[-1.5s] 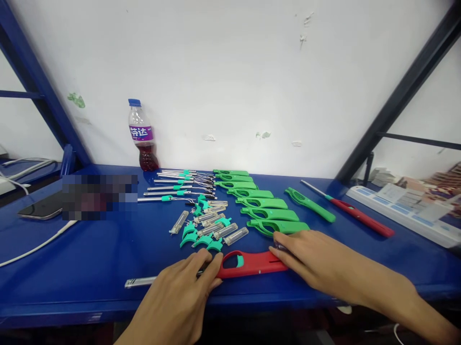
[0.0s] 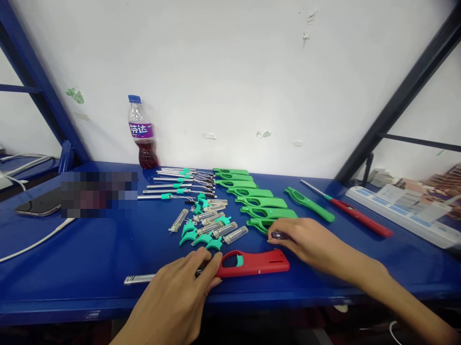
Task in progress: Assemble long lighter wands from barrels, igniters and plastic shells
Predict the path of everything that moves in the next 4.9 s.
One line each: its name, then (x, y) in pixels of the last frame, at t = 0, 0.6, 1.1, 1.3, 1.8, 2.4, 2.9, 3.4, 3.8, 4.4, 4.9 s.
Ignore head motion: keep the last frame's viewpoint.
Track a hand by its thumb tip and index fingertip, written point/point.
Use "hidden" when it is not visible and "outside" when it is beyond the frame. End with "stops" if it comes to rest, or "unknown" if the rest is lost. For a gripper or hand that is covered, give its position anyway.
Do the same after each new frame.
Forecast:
small purple-handled screwdriver: (281, 236) (303, 247) (293, 243) (300, 222) (228, 200) (265, 258) (273, 291) (266, 277) (260, 280) (263, 273) (315, 260)
red lighter body shell: (252, 264) (248, 252) (247, 251) (251, 254) (249, 256) (250, 265) (246, 279) (250, 275) (247, 277) (244, 275) (257, 272)
red shell cover half: (256, 261) (250, 249) (253, 247) (253, 251) (250, 251) (257, 257) (251, 270) (251, 266) (249, 265) (240, 262) (303, 251)
teal plastic trigger: (240, 261) (235, 250) (234, 250) (236, 252) (236, 253) (242, 261) (243, 266) (244, 271) (247, 274) (244, 271) (245, 270)
metal barrel with teal collar: (143, 279) (138, 286) (136, 287) (139, 286) (138, 287) (138, 289) (134, 297) (144, 283) (148, 279) (146, 280) (145, 281)
left hand: (208, 273)/(226, 258) (204, 267)/(219, 250) (206, 269)/(217, 253) (206, 270)/(218, 255) (210, 271)/(218, 255) (211, 283)/(217, 265) (206, 290)/(218, 268) (205, 278)/(222, 260) (206, 272)/(218, 266) stops
right hand: (269, 236)/(271, 244) (288, 253)/(283, 247) (278, 246)/(284, 252) (279, 224)/(280, 227) (224, 201)/(227, 204) (246, 287)/(266, 267) (263, 270)/(258, 270) (237, 294)/(243, 272) (234, 293)/(247, 271) (243, 271)/(255, 263) (291, 251)/(299, 249)

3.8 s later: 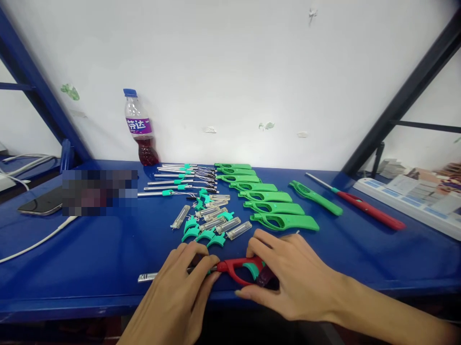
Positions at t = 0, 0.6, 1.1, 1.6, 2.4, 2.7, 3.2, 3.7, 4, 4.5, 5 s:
small purple-handled screwdriver: (266, 276) (269, 269) (323, 254) (328, 249) (291, 270) (289, 271) (289, 272) (295, 278) (297, 281) (317, 273) (294, 296)
red lighter body shell: (252, 273) (249, 272) (262, 268) (247, 264) (247, 264) (245, 263) (255, 263) (255, 269) (256, 268) (254, 266) (250, 270)
red shell cover half: (254, 265) (244, 262) (312, 248) (318, 242) (330, 242) stops
teal plastic trigger: (251, 270) (249, 268) (249, 267) (231, 263) (228, 261) (171, 217) (166, 223) stops
clear fuel tank: hidden hidden (280, 257) (262, 254) (256, 254) (255, 254) (258, 255) (261, 255) (263, 255) (284, 241) (253, 262)
metal barrel with teal collar: (151, 277) (148, 278) (146, 279) (135, 272) (143, 265) (167, 262) (146, 281) (150, 278) (150, 277) (150, 275) (144, 277)
left hand: (210, 268)/(222, 262) (209, 264)/(219, 264) (209, 265)/(220, 262) (203, 267)/(216, 257) (205, 255)/(217, 256) (158, 219)/(160, 221) (224, 258)/(237, 249) (220, 265)/(240, 253) (219, 263)/(240, 252) (214, 263)/(236, 247) (215, 266)/(238, 261)
right hand: (239, 289)/(252, 266) (247, 267)/(260, 259) (298, 246)/(306, 243) (298, 256)/(302, 233) (285, 253)/(253, 249) (285, 249)/(256, 251) (286, 251)/(260, 248) (310, 258)/(268, 245) (306, 256)/(273, 243) (324, 256)/(289, 234) (291, 270)/(257, 250)

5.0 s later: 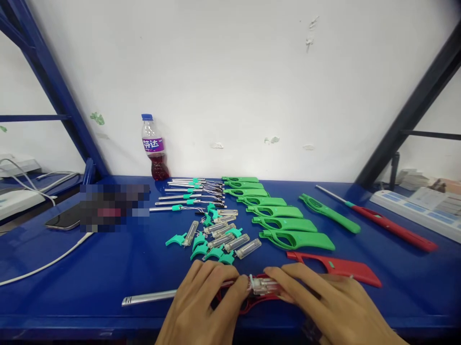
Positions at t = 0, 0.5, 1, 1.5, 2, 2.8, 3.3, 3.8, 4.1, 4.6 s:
small purple-handled screwdriver: (311, 328) (299, 299) (305, 290) (315, 308) (314, 306) (311, 307) (316, 307) (401, 295) (416, 309) (330, 305)
red shell cover half: (334, 266) (334, 266) (334, 266) (334, 266) (334, 266) (334, 266) (334, 266) (333, 268) (332, 274) (266, 285)
clear fuel tank: (264, 286) (259, 271) (261, 262) stops
metal barrel with teal collar: (155, 297) (135, 301) (193, 290) (136, 297) (147, 276) (175, 212) (187, 211) (174, 213) stops
left hand: (225, 288)/(248, 283) (215, 274)/(227, 287) (194, 254)/(199, 261) (185, 290)/(216, 283) (175, 291)/(224, 271) (168, 214)/(175, 216) (183, 216)/(187, 212) (203, 276)/(211, 286) (205, 284)/(211, 288) (194, 279)/(193, 294)
right hand: (306, 296)/(268, 272) (308, 275)/(261, 260) (307, 272)/(272, 267) (301, 292)/(275, 274) (292, 298)/(275, 275) (291, 298)/(272, 272) (303, 295)/(280, 267) (365, 283)/(346, 259) (366, 290)/(348, 265) (302, 289)/(283, 275)

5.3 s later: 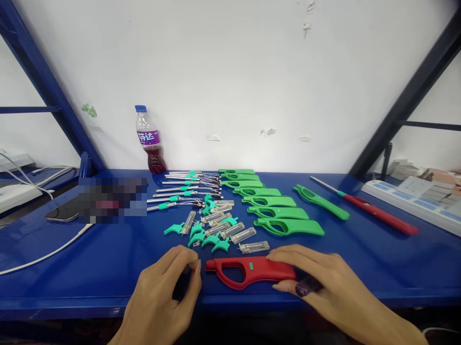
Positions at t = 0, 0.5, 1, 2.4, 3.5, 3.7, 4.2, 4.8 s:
small purple-handled screwdriver: (308, 287) (395, 272) (382, 209) hidden (321, 229) (309, 228) (314, 234) (312, 230)
red lighter body shell: (252, 275) (330, 261) (297, 244) stops
red shell cover half: (253, 268) (332, 255) (297, 240) stops
red long lighter body: (377, 213) (377, 213) (363, 202) (251, 272) (251, 271) stops
red shell cover half: (380, 212) (380, 212) (365, 201) (255, 270) stops
left hand: (193, 265)/(197, 275) (196, 264)/(201, 273) (200, 264)/(201, 271) (207, 283)/(220, 257) (206, 277)/(222, 258) stops
right hand: (283, 274)/(265, 260) (356, 267)/(344, 248) (357, 202)/(356, 201) unknown

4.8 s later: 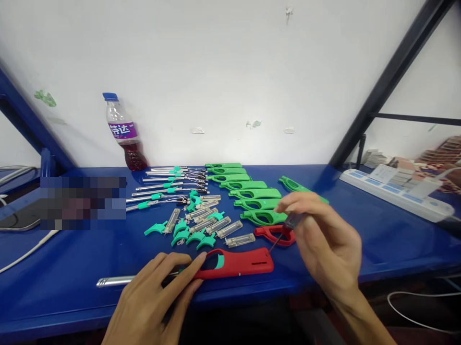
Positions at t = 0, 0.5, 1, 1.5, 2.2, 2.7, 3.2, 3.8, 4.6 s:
small purple-handled screwdriver: (292, 220) (291, 220) (291, 219) (292, 217) (294, 216) (294, 218) (295, 225) (310, 215) (289, 244)
right hand: (297, 217)/(289, 211) (288, 218)/(291, 210) (296, 213)/(290, 207) (291, 217)/(288, 204) (294, 216)/(293, 203) (290, 222)/(295, 205) (284, 228)/(296, 213) (299, 220)/(305, 188) (267, 243)/(271, 255)

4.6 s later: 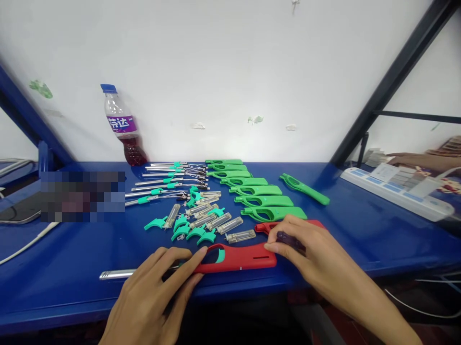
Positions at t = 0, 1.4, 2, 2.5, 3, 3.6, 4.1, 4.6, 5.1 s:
small purple-handled screwdriver: (290, 241) (190, 198) (255, 260) (280, 294) (253, 276) (245, 264) (325, 250) (361, 224) (339, 269)
red long lighter body: (236, 258) (233, 262) (236, 268) (243, 291) (238, 274) (235, 267) (241, 266) (246, 265) (248, 263)
red shell cover half: (240, 256) (232, 262) (232, 269) (240, 290) (234, 273) (232, 264) (298, 240) (346, 218) (370, 233)
teal plastic trigger: (220, 256) (218, 257) (225, 267) (241, 295) (231, 272) (228, 268) (227, 267) (228, 267) (231, 266)
left hand: (193, 272)/(206, 248) (184, 269)/(206, 249) (186, 286)/(201, 262) (180, 309)/(206, 283) (188, 280)/(204, 259) (186, 268)/(197, 262) (186, 269)/(200, 258) (208, 257)/(214, 265) (216, 258)/(219, 264)
right hand: (267, 239)/(272, 251) (178, 202)/(190, 204) (225, 298)/(248, 274) (251, 306)/(262, 297) (222, 287)/(230, 271) (218, 270)/(227, 258) (279, 245)/(283, 233) (334, 219)/(340, 219) (307, 251)/(303, 249)

